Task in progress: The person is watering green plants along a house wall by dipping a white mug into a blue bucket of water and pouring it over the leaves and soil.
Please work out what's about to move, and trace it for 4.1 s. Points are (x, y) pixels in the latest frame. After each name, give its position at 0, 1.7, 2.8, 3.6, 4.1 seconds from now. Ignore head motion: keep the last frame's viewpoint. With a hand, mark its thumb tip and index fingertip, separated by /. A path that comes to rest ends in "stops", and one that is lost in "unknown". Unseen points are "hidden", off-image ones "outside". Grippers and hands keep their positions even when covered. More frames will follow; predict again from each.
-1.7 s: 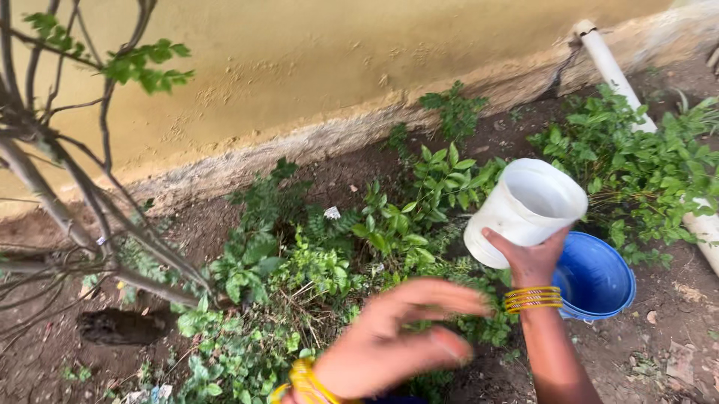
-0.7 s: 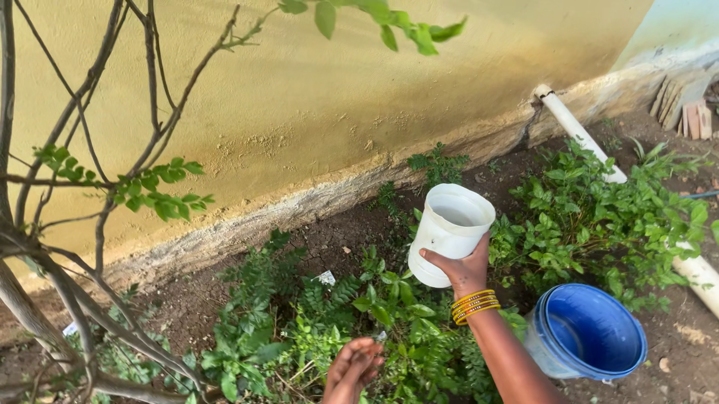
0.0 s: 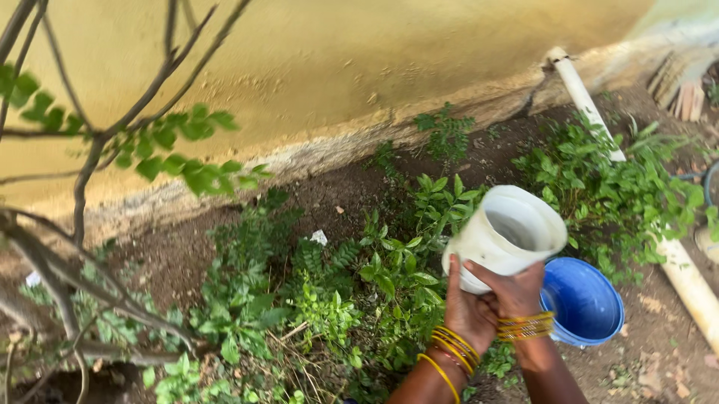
white plastic mug: (504, 237) (527, 243) (433, 195) (436, 183) (443, 129)
left hand: (449, 255)/(489, 257) (305, 382)/(300, 350) (463, 208)/(416, 164) (466, 197)/(417, 154) (474, 142)/(417, 99)
right hand: (469, 265)/(499, 227) (490, 266)/(536, 225) (483, 278)/(487, 252) (505, 280)/(501, 264) (530, 298)/(527, 284)

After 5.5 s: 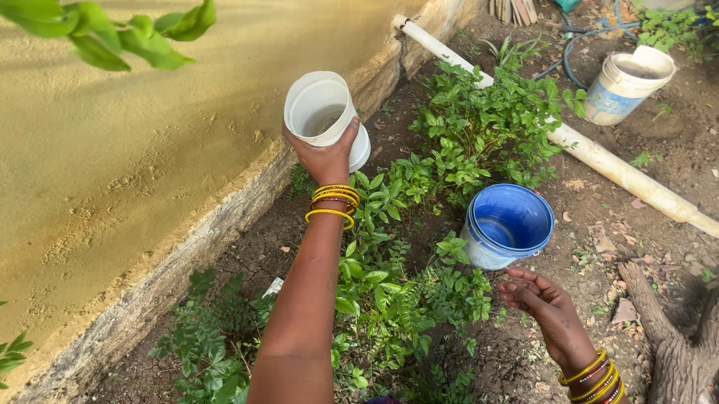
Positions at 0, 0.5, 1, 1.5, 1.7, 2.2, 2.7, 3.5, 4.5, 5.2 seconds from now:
white plastic mug: (326, 119) (329, 153) (362, 239) (402, 261) (420, 270) (440, 274) (467, 254) (490, 234) (526, 247) (491, 260)
left hand: (356, 120)/(290, 110) (357, 153)/(293, 140) (391, 246)/(334, 223) (432, 278)/(372, 249) (451, 289)/(382, 259) (461, 310)/(399, 267) (440, 325)/(436, 304) (452, 323)/(444, 298) (478, 319)/(484, 295) (462, 324)/(461, 297)
right hand: (517, 287)/(510, 272) (506, 287)/(499, 274) (445, 297)/(443, 275) (388, 315)/(423, 263) (406, 300)/(424, 270) (419, 300)/(450, 262) (431, 284)/(479, 245) (455, 266)/(502, 229) (486, 275)/(539, 240) (458, 295)/(493, 255)

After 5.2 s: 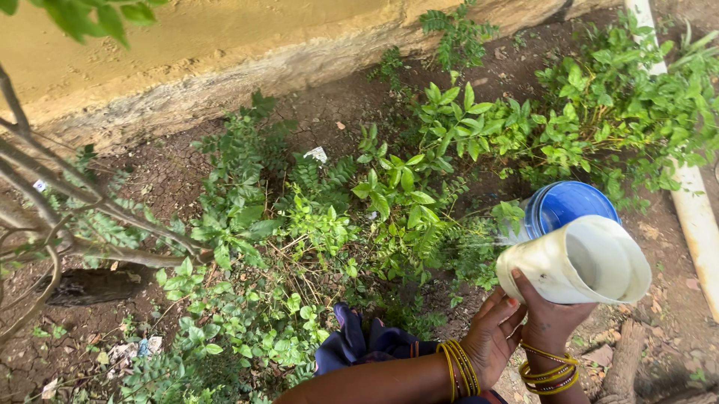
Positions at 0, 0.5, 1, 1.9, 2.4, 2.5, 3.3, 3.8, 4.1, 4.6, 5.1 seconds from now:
white plastic mug: (574, 263) (540, 242) (532, 241) (437, 210) (411, 207) (405, 209) (419, 210) (475, 248) (502, 284) (544, 308) (598, 319)
left hand: (513, 299)/(514, 277) (488, 287)/(487, 271) (483, 284)/(490, 271) (417, 257)/(416, 247) (382, 260)/(401, 241) (377, 260)/(398, 240) (383, 262)/(398, 249) (416, 290)/(443, 284) (441, 315)/(461, 311) (480, 340)/(493, 332) (517, 342)/(527, 340)
right hand: (517, 273)/(577, 260) (491, 261)/(548, 240) (482, 264)/(534, 232) (401, 247)/(438, 206) (380, 248)/(400, 212) (375, 248)/(397, 212) (384, 248)/(413, 210) (429, 275)/(477, 244) (452, 300)/(514, 282) (493, 321)/(564, 305) (543, 337)/(611, 318)

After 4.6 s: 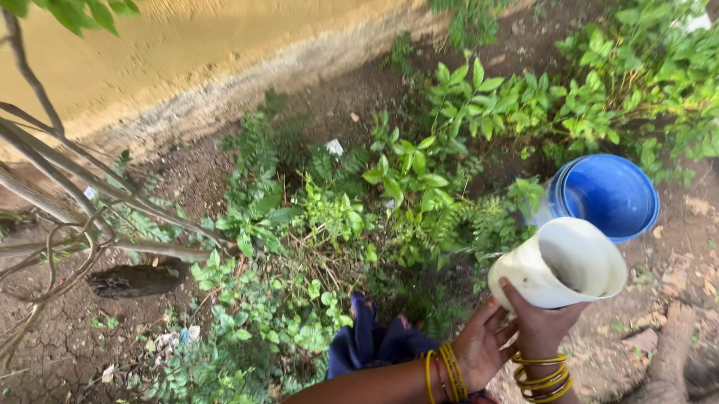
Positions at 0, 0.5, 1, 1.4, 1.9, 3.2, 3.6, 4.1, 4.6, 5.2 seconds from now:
white plastic mug: (557, 266) (613, 274) (617, 240) (592, 161) (505, 93) (556, 39) (618, 12) (606, 33) (571, 41) (625, 11)
left hand: (494, 302)/(508, 297) (531, 302)/(544, 303) (538, 270)/(550, 277) (525, 200)/(522, 196) (463, 149)/(474, 151) (496, 104)/(507, 104) (522, 170)/(520, 187) (536, 211)/(546, 218) (550, 198)/(574, 210) (500, 216)/(501, 216)
right hand: (505, 282)/(578, 263) (556, 294)/(627, 273) (560, 258)/(629, 242) (547, 186)/(590, 156) (473, 123)/(501, 84) (519, 67)/(577, 20) (575, 33)/outside (575, 33)/(653, 24) (539, 43)/(610, 30) (583, 23)/outside

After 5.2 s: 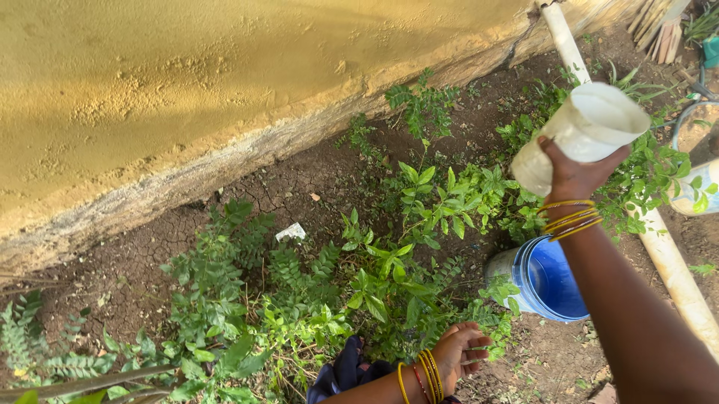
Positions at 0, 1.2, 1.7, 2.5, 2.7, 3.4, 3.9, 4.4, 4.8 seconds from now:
white plastic mug: (579, 137) (611, 79) (531, 126) (449, 141) (454, 148) (477, 153) (518, 154) (518, 158) (493, 166)
left hand: (475, 332)/(474, 326) (460, 326)/(465, 325) (464, 321)/(467, 320) (465, 323)/(468, 320) (466, 324)/(470, 321) (469, 327)/(472, 325) (469, 329)/(472, 327) stops
right hand: (541, 143)/(624, 130) (569, 95)/(667, 74) (497, 134)/(569, 110) (418, 163)/(465, 118) (422, 168)/(470, 124) (446, 172)/(500, 131) (484, 165)/(545, 133) (485, 169)/(542, 139) (463, 181)/(515, 145)

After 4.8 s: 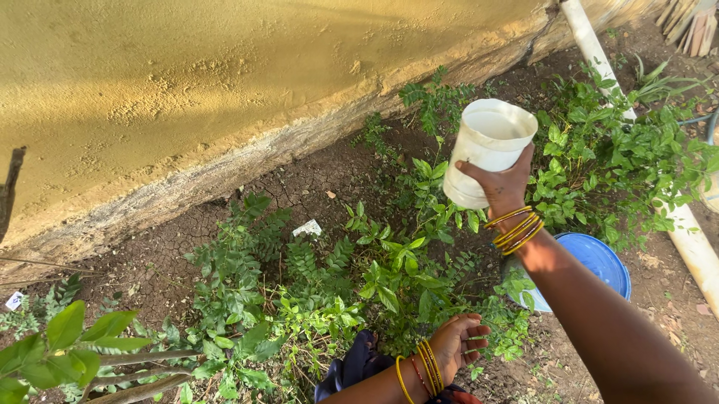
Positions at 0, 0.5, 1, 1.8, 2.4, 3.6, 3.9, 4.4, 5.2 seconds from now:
white plastic mug: (489, 151) (460, 155) (472, 157) (536, 165) (578, 235) (680, 251) (685, 257) (699, 257) (685, 279)
left hand: (473, 319)/(476, 317) (471, 320)/(474, 317) (471, 320)/(475, 317) (475, 326)/(478, 325) (484, 368)/(487, 367) outside outside (450, 394)/(455, 395) (449, 396)/(456, 398)
right hand: (459, 167)/(510, 130) (430, 174)/(473, 132) (442, 177)/(490, 136) (498, 175)/(561, 149) (538, 242)/(606, 221) (630, 254)/outside (636, 253)/outside (645, 249)/outside (633, 270)/outside

